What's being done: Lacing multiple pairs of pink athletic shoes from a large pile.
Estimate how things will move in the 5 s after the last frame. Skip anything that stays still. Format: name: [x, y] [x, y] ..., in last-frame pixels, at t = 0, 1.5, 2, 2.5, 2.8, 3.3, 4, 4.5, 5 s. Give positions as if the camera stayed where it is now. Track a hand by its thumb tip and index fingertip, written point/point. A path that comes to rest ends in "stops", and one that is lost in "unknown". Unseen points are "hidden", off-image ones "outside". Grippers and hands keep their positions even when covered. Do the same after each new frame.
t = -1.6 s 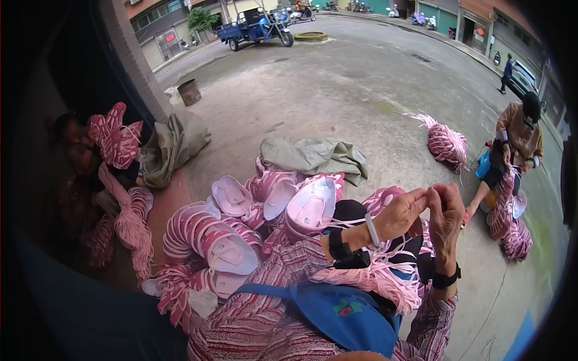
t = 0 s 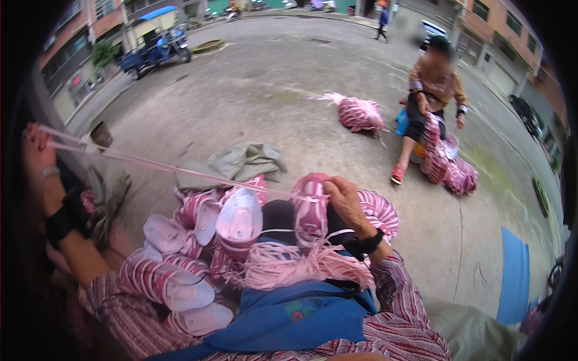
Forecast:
pink Reebok shoe upper: [311, 209] [297, 214] stops
light pink shoelace: [181, 171] [287, 215] [299, 203] [301, 209] [293, 208] [298, 208] [295, 209] [297, 209] [299, 210]
right hand: [320, 183]/[315, 183] [486, 176]/[484, 186] [356, 192]/[350, 180] [467, 182]/[460, 175] [376, 191]/[373, 178] [320, 230]/[326, 230] [308, 232]/[302, 234] [307, 211]/[306, 202] [303, 215]/[296, 220]

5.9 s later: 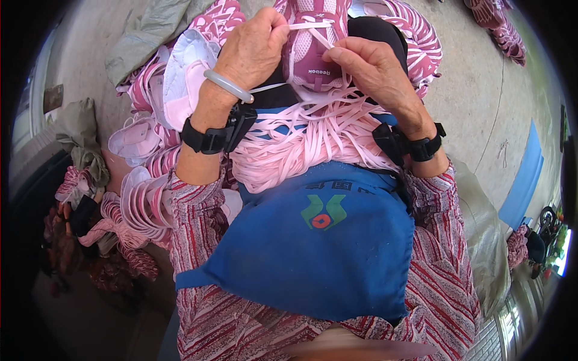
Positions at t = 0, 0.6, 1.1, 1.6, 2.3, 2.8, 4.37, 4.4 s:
pink Reebok shoe upper: [317, 41] [317, 41] [317, 41] [317, 41] [317, 41] [306, 55] stops
left hand: [285, 25]/[278, 25] [273, 17]/[269, 19] [275, 41]/[275, 40] [276, 29]/[273, 28] [282, 18]/[282, 28] [285, 18]/[283, 20] [294, 41]/[288, 25] [293, 42]/[289, 28]
right hand: [336, 50]/[332, 56] [411, 40]/[407, 48] [419, 38]/[419, 31] [376, 72]/[375, 64] [378, 48]/[379, 34] [363, 49]/[361, 44] [332, 47]/[346, 27] [332, 49]/[345, 28]

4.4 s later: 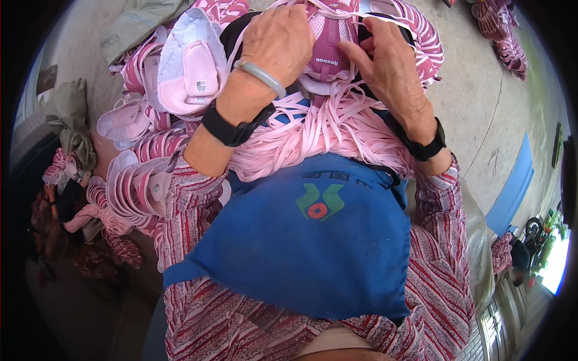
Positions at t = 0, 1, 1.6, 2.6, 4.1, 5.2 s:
pink Reebok shoe upper: [327, 41] [332, 30] [320, 33] [329, 26] [332, 26] [338, 32]
light pink shoelace: [334, 14] [338, 1] [310, 4] [313, 8] [328, 22] [341, 24]
left hand: [314, 25]/[312, 10] [330, 0]/outside [307, 15]/[299, 8] [311, 14]/[300, 5] [345, 77]/[353, 98] [325, 16]/[322, 17]
right hand: [351, 39]/[366, 20] [351, 23]/[349, 12] [329, 27]/[322, 13] [329, 28]/[334, 24] [378, 73]/[360, 74] [332, 74]/[331, 78]

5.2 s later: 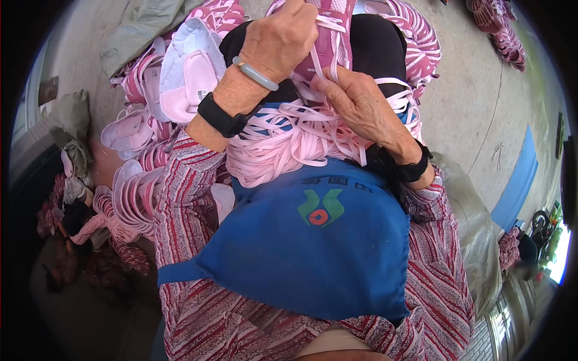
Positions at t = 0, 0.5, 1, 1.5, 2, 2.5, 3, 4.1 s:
light pink shoelace: [329, 29] [320, 27] [316, 23] [315, 30] [321, 27] [314, 30] [324, 21] [325, 20]
left hand: [312, 22]/[309, 22] [293, 25]/[293, 30] [315, 68]/[325, 94] [138, 107]/[143, 106] [66, 192]/[66, 188] [93, 122]/[101, 99] [280, 40]/[278, 35] [290, 19]/[289, 23]
right hand: [322, 81]/[323, 84] [310, 94]/[309, 98] [342, 81]/[328, 75] [397, 45]/[391, 58] [447, 29]/[442, 28] [415, 23]/[412, 14] [406, 23]/[404, 14] [395, 47]/[393, 41]

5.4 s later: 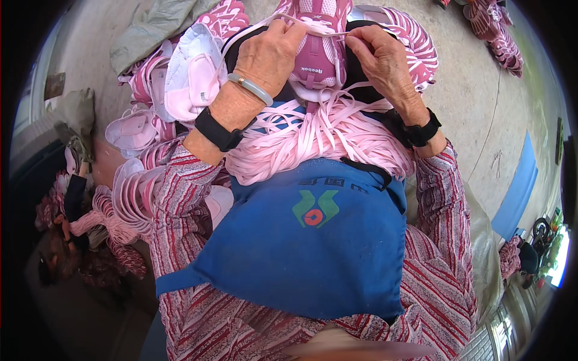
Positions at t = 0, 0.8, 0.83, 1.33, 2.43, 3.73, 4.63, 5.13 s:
pink Reebok shoe upper: [319, 43] [328, 54] [328, 54] [326, 53] [312, 48] [328, 38] [328, 38] [324, 46]
light pink shoelace: [322, 32] [327, 29] [328, 29] [326, 26] [310, 31] [334, 37] [328, 32] [323, 33]
left hand: [292, 39]/[302, 28] [328, 46]/[326, 36] [328, 47]/[325, 37] [328, 40]/[328, 28] [339, 127]/[335, 125] [383, 145]/[381, 146] [334, 141]/[330, 153] [343, 150]/[331, 165]
right hand: [351, 40]/[352, 34] [342, 40]/[348, 37] [342, 41]/[349, 35] [346, 48]/[336, 31] [333, 75]/[318, 48] [351, 66]/[351, 79] [382, 42]/[385, 50] [351, 40]/[357, 31]

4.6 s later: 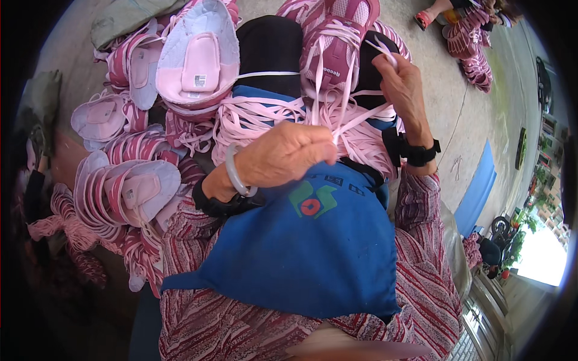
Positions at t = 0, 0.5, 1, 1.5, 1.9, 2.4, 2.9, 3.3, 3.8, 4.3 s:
left hand: [333, 148]/[325, 159] [344, 157]/[326, 171] [323, 166]/[300, 183] [376, 168]/[347, 190] [150, 84]/[160, 115] [25, 169]/[26, 171] [79, 95]/[84, 70] [290, 53]/[294, 41] [265, 21]/[272, 11] [284, 46]/[280, 45]
right hand: [381, 57]/[379, 65] [355, 50]/[362, 42] [361, 44]/[366, 50] [359, 72]/[333, 72] [405, 76]/[396, 85] [427, 84]/[420, 80] [418, 64]/[411, 49] [375, 69]/[372, 57] [396, 68]/[398, 55] [352, 84]/[347, 77]

